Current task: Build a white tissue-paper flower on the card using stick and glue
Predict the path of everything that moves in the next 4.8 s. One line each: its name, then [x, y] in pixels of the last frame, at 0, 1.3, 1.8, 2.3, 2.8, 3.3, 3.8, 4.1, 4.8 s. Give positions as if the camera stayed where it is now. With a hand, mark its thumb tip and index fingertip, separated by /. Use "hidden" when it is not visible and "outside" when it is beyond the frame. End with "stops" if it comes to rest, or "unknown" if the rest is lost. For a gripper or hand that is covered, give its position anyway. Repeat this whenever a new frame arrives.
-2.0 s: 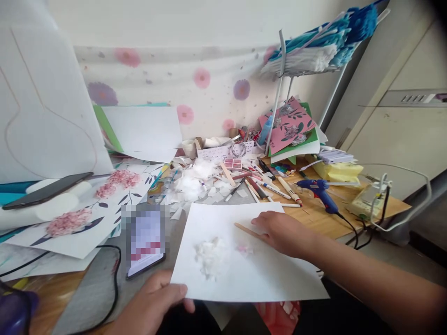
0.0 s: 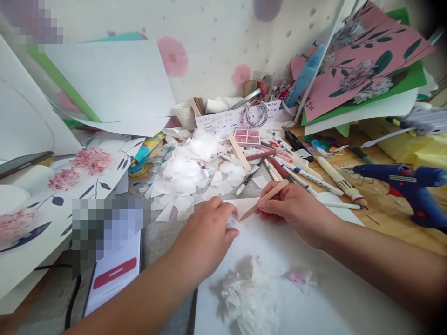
pointed wooden craft stick: [264, 200] [270, 219] [271, 214] [267, 225] [265, 232] [280, 210] [272, 177] [262, 167] [272, 212]
small white tissue piece: [233, 221] [241, 252] [246, 250] [251, 262] [251, 270] [247, 266] hidden hidden hidden
left hand: [232, 229]/[236, 220] [225, 247]/[247, 253] [242, 243]/[241, 250] [246, 256]/[248, 267] [245, 259]/[250, 271] [238, 242]/[253, 252] [219, 221]/[224, 228] [219, 216]/[229, 216] [223, 248]/[226, 258]
right hand: [258, 205]/[263, 207] [261, 222]/[266, 235] [264, 212]/[269, 222] [259, 230]/[266, 247] [258, 234]/[267, 253] [275, 205]/[277, 211] [271, 175]/[264, 173] [263, 183]/[265, 189] [266, 180]/[260, 199]

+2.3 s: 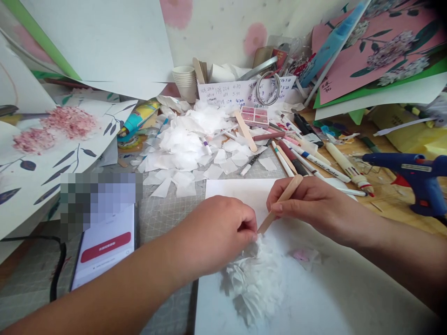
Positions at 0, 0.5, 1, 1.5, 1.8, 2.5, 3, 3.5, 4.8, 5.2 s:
pointed wooden craft stick: [281, 204] [278, 211] [296, 189] [283, 157] [271, 146] [295, 187] [262, 208] [266, 211] [244, 166] [263, 167]
small white tissue piece: hidden hidden hidden hidden hidden hidden hidden hidden [230, 148] [230, 181]
left hand: [251, 234]/[253, 245] [250, 237]/[255, 248] [244, 220]/[260, 231] [223, 198]/[229, 206] [224, 193]/[235, 193] [227, 225]/[230, 236] [238, 237]/[242, 249] [238, 235]/[241, 245] [204, 176]/[215, 170] [220, 186]/[225, 195]
right hand: [271, 208]/[278, 225] [269, 212]/[278, 231] [291, 184]/[292, 189] [282, 154]/[273, 152] [270, 163]/[272, 170] [297, 148]/[278, 174] [254, 183]/[262, 208] [257, 186]/[262, 209] [240, 154]/[246, 157] [241, 185]/[246, 187]

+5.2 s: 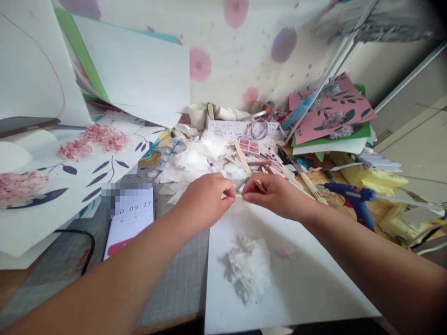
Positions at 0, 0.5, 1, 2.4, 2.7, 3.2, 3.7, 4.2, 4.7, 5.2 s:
pointed wooden craft stick: [260, 187] [250, 211] [252, 218] [274, 176] [243, 189] [243, 188] [290, 216] [303, 223] [275, 239] [302, 236]
small white tissue piece: [237, 195] [235, 242] [243, 248] hidden hidden hidden hidden hidden hidden hidden
small white tissue piece: hidden hidden hidden hidden [236, 176] [235, 167] [260, 234] [255, 249] [248, 252] [247, 250]
left hand: [229, 199]/[232, 206] [228, 239]/[232, 248] [235, 244]/[238, 253] [237, 237]/[242, 243] [229, 227]/[236, 231] [224, 215]/[234, 210] [251, 234]/[250, 240] [248, 242]/[245, 251] [244, 245]/[244, 253] [237, 248]/[248, 245]
right hand: [245, 198]/[248, 201] [257, 192]/[250, 210] [244, 203]/[248, 222] [264, 159]/[266, 177] [243, 179]/[240, 173] [237, 172]/[237, 174] [266, 229]/[266, 231] [299, 199]/[294, 224] [261, 235]/[269, 248] [288, 228]/[291, 247]

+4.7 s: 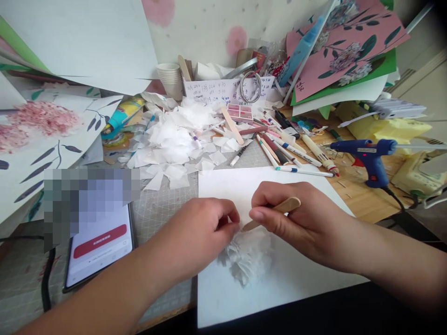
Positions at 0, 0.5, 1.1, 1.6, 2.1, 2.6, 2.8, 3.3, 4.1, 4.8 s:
pointed wooden craft stick: [271, 214] [307, 207] [292, 216] [285, 157] [238, 163] [261, 214] [282, 261] [323, 193] [273, 219] [346, 194]
small white tissue piece: hidden hidden hidden hidden [228, 146] [247, 189] [245, 225] [247, 226] [237, 222] hidden
left hand: [236, 222]/[237, 231] [228, 227]/[240, 222] [230, 234]/[243, 241] [228, 237]/[240, 244] [224, 237]/[239, 244] [231, 233]/[239, 242] [242, 222]/[225, 245] [235, 223]/[228, 234] [230, 214]/[230, 224] [226, 203]/[225, 206]
right hand: [252, 212]/[264, 225] [286, 199]/[291, 223] [274, 211]/[280, 229] [291, 138]/[287, 159] [239, 150]/[239, 150] [262, 193]/[257, 198] [261, 237]/[260, 243] [340, 174]/[302, 202] [236, 228]/[255, 236] [327, 198]/[337, 214]

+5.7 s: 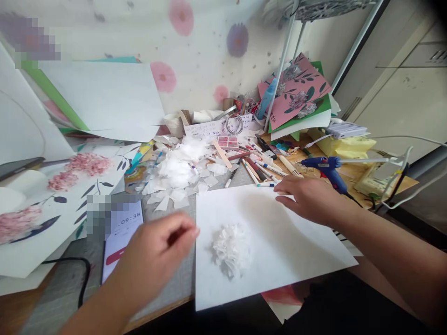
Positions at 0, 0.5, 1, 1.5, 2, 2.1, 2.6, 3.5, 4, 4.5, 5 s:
white card with tissue flower: [262, 242] [259, 238] [254, 234] [251, 236] [247, 217] [246, 215] [233, 221] [244, 239] stops
pointed wooden craft stick: hidden hidden hidden [282, 164] [306, 154] [313, 158] [293, 169] [270, 180] [239, 184] stops
left hand: [200, 234]/[192, 250] [213, 293]/[212, 281] [213, 246]/[212, 213] [190, 208]/[202, 185] [182, 153]/[201, 146] [158, 143]/[193, 147] [181, 179]/[201, 184] [216, 229]/[217, 203] [208, 235]/[215, 215] [205, 236]/[216, 223] [206, 236]/[215, 215]
right hand: [280, 193]/[278, 192] [276, 233]/[271, 232] [281, 233]/[263, 219] [271, 180]/[267, 169] [280, 162]/[283, 170] [285, 161]/[287, 169] [270, 184]/[277, 191] [263, 164]/[254, 182] [234, 185]/[232, 196] stops

